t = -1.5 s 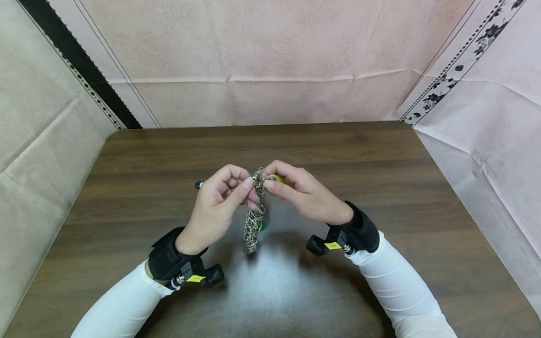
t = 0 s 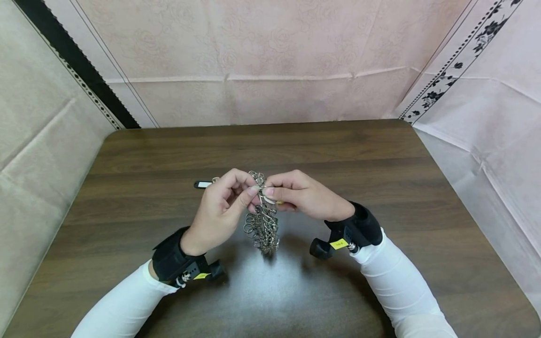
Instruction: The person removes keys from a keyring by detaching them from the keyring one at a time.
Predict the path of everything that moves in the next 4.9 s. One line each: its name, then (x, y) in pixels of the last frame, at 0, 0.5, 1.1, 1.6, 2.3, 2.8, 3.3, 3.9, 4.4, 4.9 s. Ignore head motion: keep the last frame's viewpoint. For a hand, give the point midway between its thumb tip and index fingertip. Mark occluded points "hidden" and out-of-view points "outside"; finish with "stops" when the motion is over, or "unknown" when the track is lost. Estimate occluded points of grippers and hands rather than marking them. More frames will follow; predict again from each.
key with yellow tag: (276, 199) hidden hidden (278, 200) (279, 188) outside (165, 120) (278, 199) (281, 187) (273, 187)
key with green tag: hidden hidden hidden hidden (274, 228) (272, 228) (269, 227) (267, 238) (261, 236) (260, 242)
right hand: (266, 199) (265, 194) (268, 188) (267, 187) (266, 188) (264, 191) (263, 192) (266, 194) (263, 194) (266, 179)

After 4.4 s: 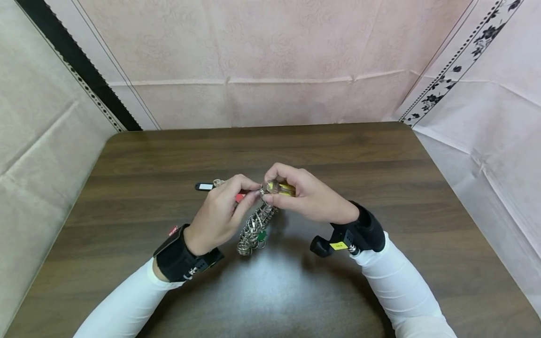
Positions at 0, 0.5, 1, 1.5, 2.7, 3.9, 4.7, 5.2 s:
key with yellow tag: (281, 189) (274, 189) (268, 187) (260, 183) (258, 177) (254, 182) stops
key with green tag: (262, 237) (261, 243) (263, 244) (253, 242) (255, 227) (263, 230) (258, 231) (257, 230)
left hand: (257, 192) (256, 194) (259, 199) (252, 190) (253, 187) (245, 176) (245, 183) (250, 187)
right hand: (264, 196) (267, 180) (262, 179) (269, 173) (262, 181) (262, 185) (262, 185) (264, 181)

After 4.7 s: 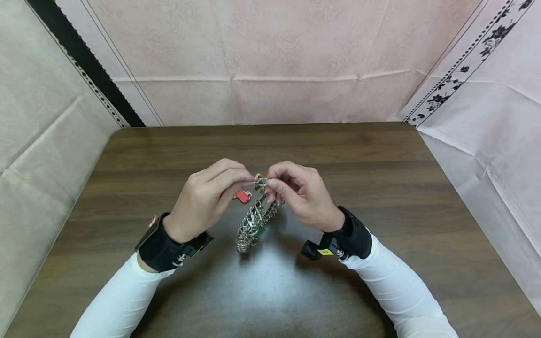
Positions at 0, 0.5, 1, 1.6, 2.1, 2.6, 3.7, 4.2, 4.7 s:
key with yellow tag: (259, 180) (257, 178) (257, 191) (255, 196) (258, 196) (258, 184) (257, 179) (260, 188) (264, 196)
left hand: (249, 182) (255, 186) (256, 185) (254, 187) (257, 189) (255, 185) (258, 190) stops
right hand: (266, 184) (268, 180) (266, 182) (262, 191) (265, 195) (267, 188) (268, 182) (266, 182) (264, 189)

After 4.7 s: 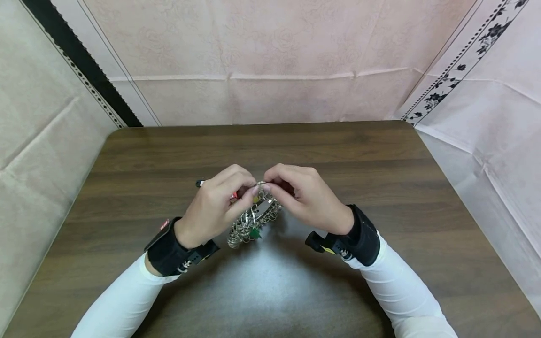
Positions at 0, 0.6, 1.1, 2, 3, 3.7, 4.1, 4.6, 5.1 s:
large metal keyring with many small rings: (254, 219) (257, 219) (259, 220) (257, 222) (270, 211) (270, 208) (269, 206) (271, 202) (274, 201)
key with yellow tag: (261, 195) (263, 193) (263, 193) (264, 196) (240, 179) (223, 195) (222, 201) (226, 197) (226, 197)
key with green tag: (254, 234) (256, 238) (261, 235) (264, 234) (269, 226) (273, 221) (267, 219) (267, 215) (260, 215)
left hand: (253, 190) (257, 190) (255, 190) (258, 194) (232, 172) (218, 189) (222, 188) (246, 187) (256, 198)
right hand: (262, 187) (269, 183) (267, 181) (266, 182) (281, 169) (283, 168) (280, 168) (279, 165) (275, 169)

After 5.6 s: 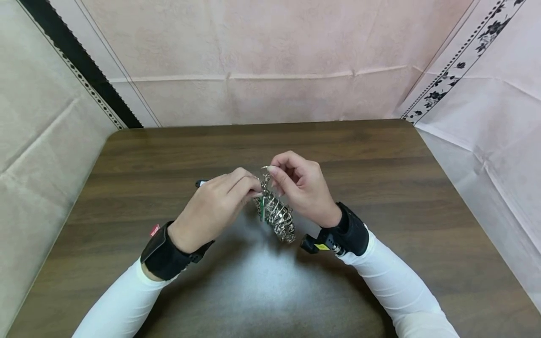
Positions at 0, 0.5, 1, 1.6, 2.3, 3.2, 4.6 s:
large metal keyring with many small rings: (274, 210) (267, 214) (259, 208) (257, 210) stops
key with green tag: (263, 210) (260, 208) (263, 200) (269, 197) (267, 190) hidden hidden
left hand: (257, 191) (250, 187) (246, 181) (247, 180) (251, 184) stops
right hand: (268, 172) (262, 178) (261, 178) (258, 183) (258, 183) (261, 184) (264, 178)

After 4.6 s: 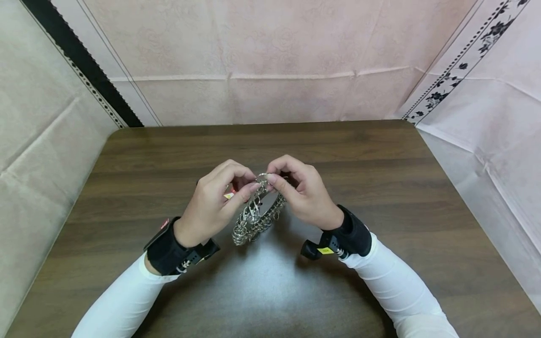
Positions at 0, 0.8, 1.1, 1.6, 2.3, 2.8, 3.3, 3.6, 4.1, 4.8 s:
left hand: (254, 184) (252, 183) (251, 183) (245, 183) (240, 181) (239, 179) (240, 180) (243, 182) (250, 188) (258, 194)
right hand: (265, 179) (260, 188) (263, 181) (257, 186) (255, 193) (258, 186) (259, 186) (262, 186) (265, 189) (260, 186)

